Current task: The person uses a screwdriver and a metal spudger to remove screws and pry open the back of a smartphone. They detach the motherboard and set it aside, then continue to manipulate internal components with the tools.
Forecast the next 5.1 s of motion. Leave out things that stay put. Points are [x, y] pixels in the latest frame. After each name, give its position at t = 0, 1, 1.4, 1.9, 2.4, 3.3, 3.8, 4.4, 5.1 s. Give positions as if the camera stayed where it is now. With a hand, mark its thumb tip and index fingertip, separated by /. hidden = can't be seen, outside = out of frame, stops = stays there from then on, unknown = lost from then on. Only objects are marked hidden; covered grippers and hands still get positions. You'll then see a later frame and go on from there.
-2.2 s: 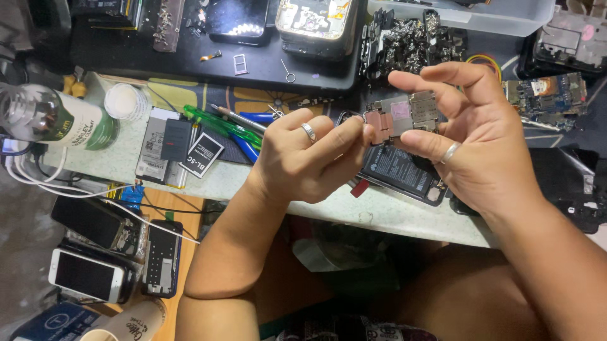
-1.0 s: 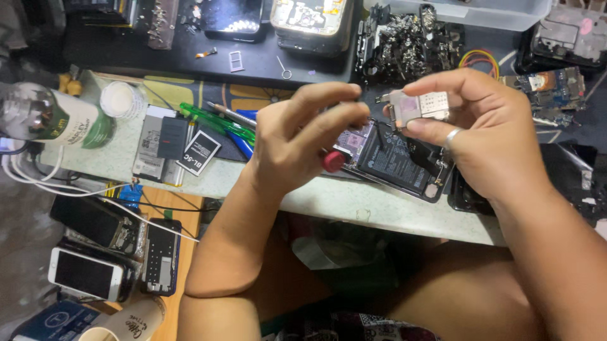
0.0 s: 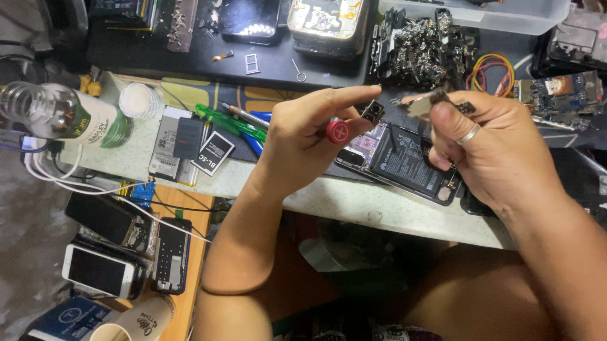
phone motherboard with metal shields: [432, 104] [416, 106] [416, 106] [421, 99] [424, 94] [412, 108] [400, 111] [393, 121] [392, 119]
silver screwdriver with red cap: [334, 131] [357, 142] [351, 143] [358, 163] [275, 96] [346, 158] [349, 148] [347, 148] [344, 150]
small dual camera module: [374, 112] [389, 129] [389, 133] [392, 120] [271, 62] [276, 65] stops
left hand: [364, 122]/[368, 93] [361, 143]/[364, 113] [370, 139]/[356, 117] [371, 137]/[378, 124] [275, 76]/[268, 74] [361, 125]/[367, 97] [364, 117]/[365, 106] [364, 119]/[360, 111] [359, 119]/[357, 111]
right hand: [441, 105]/[431, 125] [406, 124]/[404, 120] [409, 123]/[411, 124] [409, 113]/[406, 112] [419, 107]/[412, 111] [447, 82]/[409, 97] [446, 82]/[396, 100] [417, 131]/[406, 80] [416, 126]/[407, 87]

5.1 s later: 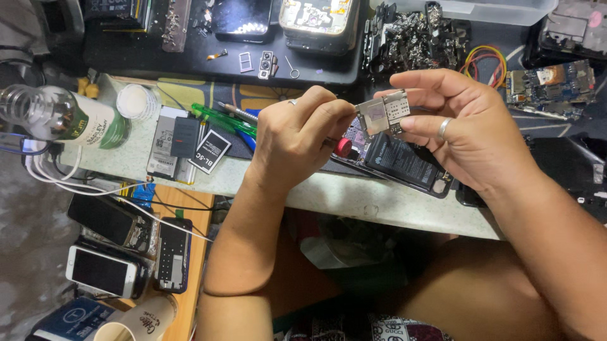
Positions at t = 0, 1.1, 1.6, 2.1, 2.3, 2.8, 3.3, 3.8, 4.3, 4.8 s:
phone motherboard with metal shields: [383, 113] [405, 113] [332, 103] [186, 97] [182, 110] [181, 79] [184, 63] [169, 75] [180, 74] [168, 80]
silver screwdriver with red cap: [336, 145] [344, 166] [281, 149] [142, 160] [143, 154] [133, 99] [137, 85] [133, 100] [142, 95] [134, 106]
left hand: [350, 113]/[347, 106] [371, 133]/[364, 117] [316, 100]/[295, 100] [184, 131]/[167, 134] [176, 139]/[163, 140] [164, 101]/[155, 96] [170, 79]/[161, 74] [161, 95]/[145, 91] [171, 93]/[156, 86] [162, 100]/[147, 95]
right hand: [408, 120]/[397, 81] [434, 107]/[424, 117] outside/[595, 136] [535, 117]/[525, 121] [452, 138]/[462, 129] [358, 170]/[354, 137] [299, 70]/[304, 69] [260, 38]/[268, 19] [252, 34]/[248, 15] [230, 20]/[233, 24]

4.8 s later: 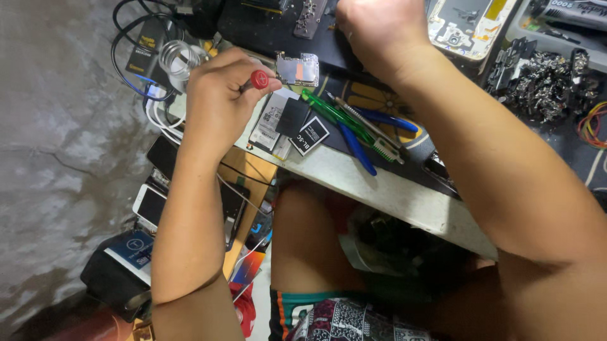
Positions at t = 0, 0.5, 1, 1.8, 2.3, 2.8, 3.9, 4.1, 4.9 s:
phone motherboard with metal shields: [297, 70] [324, 61] [339, 57] [338, 66] stops
silver screwdriver with red cap: [252, 83] [285, 64] [311, 70] [384, 97] [281, 68] [310, 33] [390, 187] [395, 190] [374, 195]
small dual camera module: hidden hidden hidden [395, 67] [307, 20] hidden hidden hidden hidden
opened smartphone with exposed battery: [451, 178] [451, 178] [451, 178] [451, 178] [451, 178] [451, 178] [488, 193] [490, 194] [475, 193]
left hand: [277, 84]/[267, 77] [300, 68]/[295, 61] [302, 64]/[305, 64] [379, 81]/[390, 73] [292, 50]/[304, 40] [313, 32]/[319, 24] [350, 207]/[409, 167] [397, 199]/[414, 174] [401, 174]/[408, 171]
right hand: [350, 21]/[351, 25] [383, 55]/[365, 57] [401, 57]/[383, 56] [445, 241]/[440, 217] [471, 230]/[470, 198] [462, 231]/[461, 193] [465, 225]/[490, 161] [459, 202]/[470, 156] [446, 163]/[441, 161]

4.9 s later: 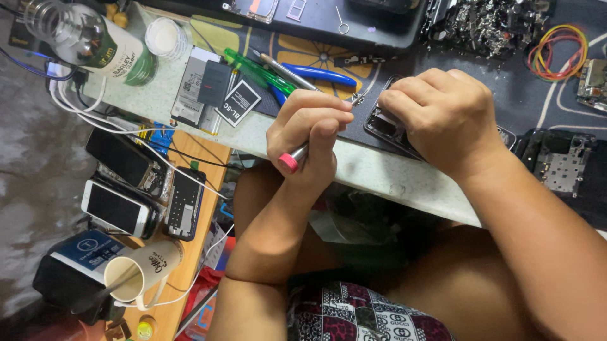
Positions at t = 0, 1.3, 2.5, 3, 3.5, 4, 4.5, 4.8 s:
silver screwdriver with red cap: [308, 147] [319, 138] [304, 154] [299, 130] [306, 131] [351, 170] [284, 114] [368, 71]
opened smartphone with exposed battery: [422, 131] [415, 132] [414, 143] [414, 160] stops
left hand: [329, 118]/[346, 116] [357, 120]/[347, 114] [331, 144]/[324, 130] [320, 132]/[316, 118] [334, 133]/[325, 122] [376, 163]/[362, 145] [317, 101]/[304, 84] [335, 61]/[332, 59]
right hand: [395, 104]/[389, 103] [399, 109]/[400, 91] [401, 135]/[424, 99] [405, 120]/[408, 97] [397, 113]/[394, 101] [404, 104]/[399, 106] stops

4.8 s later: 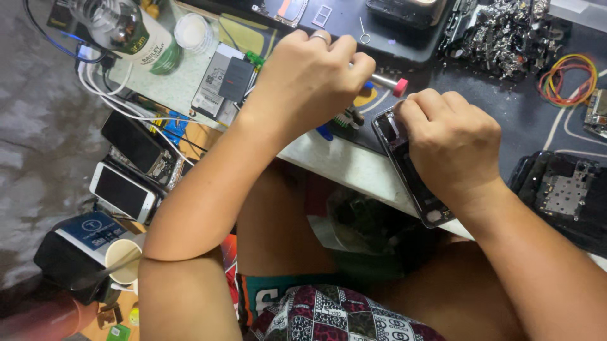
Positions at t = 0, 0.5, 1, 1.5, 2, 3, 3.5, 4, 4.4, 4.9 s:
silver screwdriver with red cap: [379, 81] [334, 47] [396, 39] [431, 38] [430, 43] [445, 60] [435, 29] [406, 1] [421, 44] [420, 45]
opened smartphone with exposed battery: [415, 166] [427, 165] [433, 163] stops
left hand: [349, 69]/[346, 67] [357, 73]/[349, 56] [430, 68]/[421, 39] [456, 64]/[453, 35] [458, 63]/[458, 37] [466, 68]/[472, 52] [446, 47]/[451, 20] [412, 6]/outside [452, 49]/[428, 37] [454, 61]/[437, 37]
right hand: [407, 112]/[404, 113] [424, 107]/[417, 110] [436, 90]/[452, 62] [470, 83]/[479, 60] [473, 75]/[481, 62] [487, 71]/[497, 63] [474, 80]/[486, 73] [550, 34]/[559, 37] [484, 79]/[500, 80] [492, 76]/[509, 69]

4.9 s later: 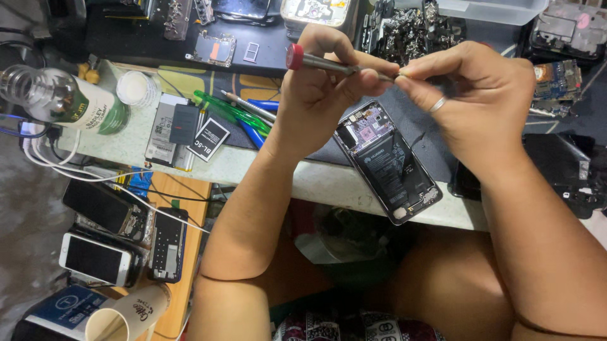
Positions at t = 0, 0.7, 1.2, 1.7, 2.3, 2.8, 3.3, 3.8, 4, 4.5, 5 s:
silver screwdriver with red cap: [337, 67] [334, 58] [293, 38] [295, 36] [309, 43] [306, 49] [315, 57] [313, 56] [318, 54] [312, 49] [315, 53]
left hand: [367, 76]/[349, 58] [351, 64]/[336, 47] [313, 39]/[301, 28] [317, 37]/[299, 26] [334, 42]/[315, 27] [331, 49]/[314, 29] [348, 64]/[336, 45] [347, 61]/[336, 45] [348, 60]/[337, 44] [347, 55]/[337, 40] [353, 64]/[340, 47]
right hand: [403, 82]/[414, 74] [416, 69]/[428, 70] [575, 46]/[581, 46] [585, 73]/[590, 72] [477, 30]/[480, 27] [398, 37]/[409, 26] [379, 72]/[379, 60] [378, 69]/[383, 64] [390, 47]/[390, 50] [386, 61]/[391, 49] [385, 74]/[380, 65]

